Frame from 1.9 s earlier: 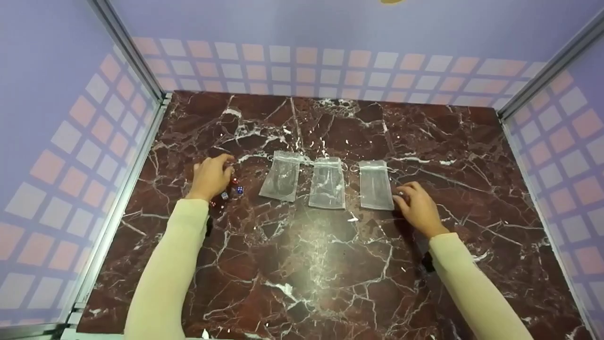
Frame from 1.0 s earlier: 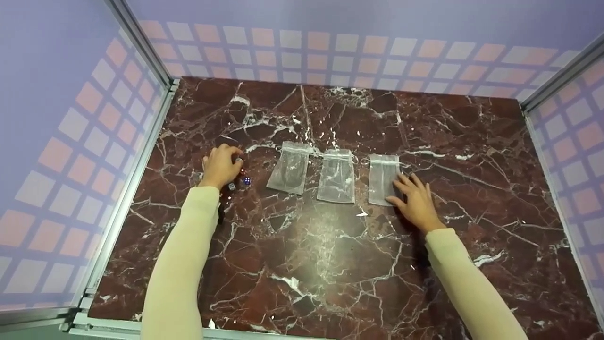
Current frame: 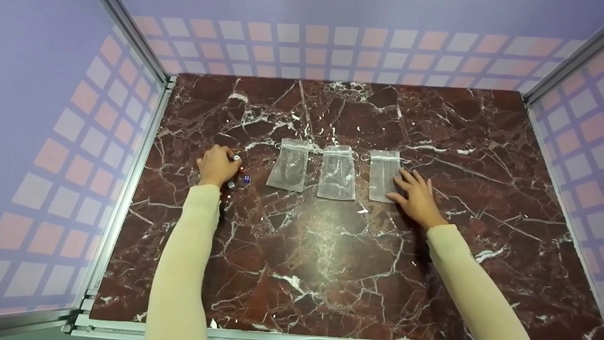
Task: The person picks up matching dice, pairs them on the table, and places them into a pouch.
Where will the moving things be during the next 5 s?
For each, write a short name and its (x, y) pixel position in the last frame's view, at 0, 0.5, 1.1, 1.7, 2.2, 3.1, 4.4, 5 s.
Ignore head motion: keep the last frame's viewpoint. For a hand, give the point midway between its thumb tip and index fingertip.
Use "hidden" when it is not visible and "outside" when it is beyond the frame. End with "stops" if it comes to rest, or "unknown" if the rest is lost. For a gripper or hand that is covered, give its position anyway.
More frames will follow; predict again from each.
white die: (237, 158) (237, 155) (261, 164) (297, 192) (325, 217) (336, 225) stops
left hand: (234, 156) (234, 152) (259, 163) (294, 190) (320, 215) (330, 222) (237, 175) (227, 179)

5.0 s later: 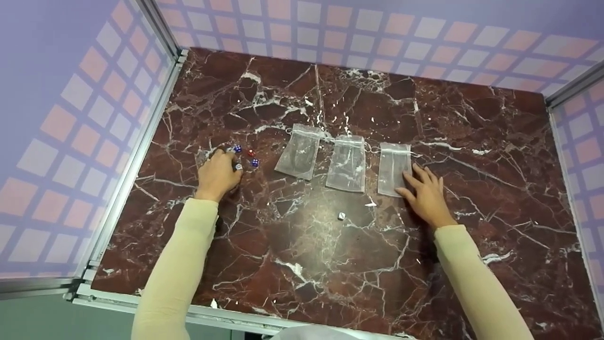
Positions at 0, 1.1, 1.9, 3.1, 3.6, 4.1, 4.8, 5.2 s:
white die: (239, 167) (241, 165) (278, 178) (331, 212) stops
left hand: (235, 161) (240, 162) (277, 176) (329, 208) (333, 212) (332, 204) (329, 193) (338, 183)
right hand: (397, 177) (397, 177) (397, 177) (396, 176) (396, 177) (402, 169) (407, 160) (416, 156)

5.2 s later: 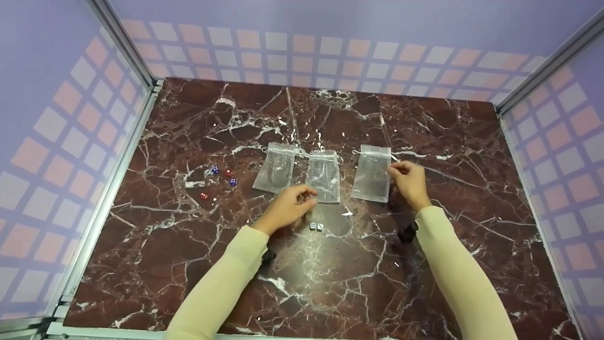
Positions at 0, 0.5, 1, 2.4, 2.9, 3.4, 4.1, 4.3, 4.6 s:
white die: (312, 226) (312, 226) (312, 226) (312, 226) (312, 226) (313, 226) (314, 220) (323, 202) (343, 182)
sheer white drawstring pouch: (373, 174) (372, 174) (373, 181) (368, 183) (367, 184) (366, 185) (366, 189) stops
left hand: (314, 195) (342, 167) (355, 172) (343, 169) (321, 194) (313, 221) (312, 217) (323, 199) (342, 180)
right hand: (385, 165) (386, 174) (385, 181) (388, 180) (385, 181) (386, 182) (384, 186) stops

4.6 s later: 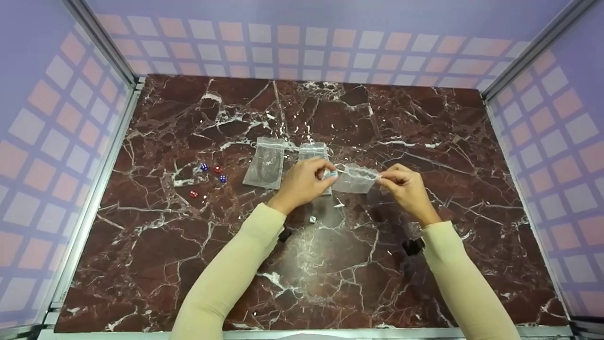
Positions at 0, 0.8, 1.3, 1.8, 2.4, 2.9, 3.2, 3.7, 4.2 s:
white die: (333, 174) (357, 165) (360, 170) hidden hidden hidden hidden hidden hidden
left hand: (332, 172) (355, 161) (358, 167) (359, 165) (332, 161) (317, 191) (313, 207) (310, 216) (311, 216)

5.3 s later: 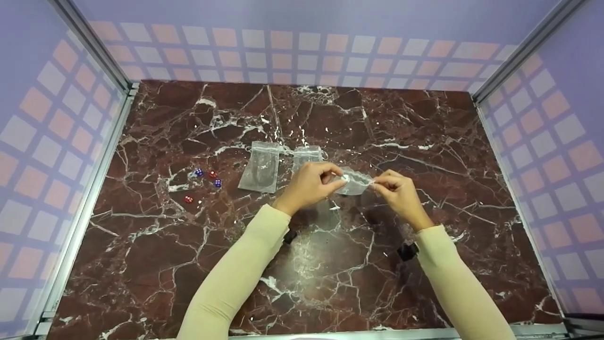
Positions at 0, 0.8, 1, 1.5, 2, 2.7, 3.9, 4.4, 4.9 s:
white die: (344, 178) (357, 172) (358, 174) (355, 183) (352, 192) (355, 195) (365, 200) (369, 195) (370, 192)
white die: hidden hidden hidden hidden (337, 190) (340, 192) (349, 197) (353, 190) (354, 188)
sheer white drawstring pouch: (353, 183) (355, 185) (356, 185) (356, 185) (353, 184) (352, 183) (364, 183) (366, 180) (367, 176)
left hand: (342, 176) (354, 171) (354, 172) (353, 172) (343, 146) (339, 166) (329, 168) (328, 161) (326, 161)
right hand: (367, 181) (367, 182) (367, 182) (367, 182) (367, 181) (371, 180) (396, 168) (407, 161) (408, 154)

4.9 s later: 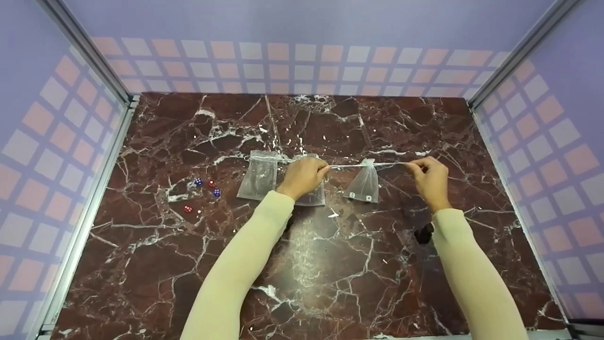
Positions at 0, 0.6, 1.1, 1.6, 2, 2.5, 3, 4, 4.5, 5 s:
blue die: (216, 193) (216, 193) (216, 193) (216, 193) (216, 193) (216, 193) (216, 193) (216, 193) (219, 195) (262, 213)
left hand: (323, 168) (323, 164) (312, 165) (300, 183) (290, 199) (284, 206) (263, 208) (214, 189) (217, 192) (260, 210)
right hand: (404, 160) (400, 158) (394, 161) (372, 170) (344, 183) (316, 181) (307, 182) stops

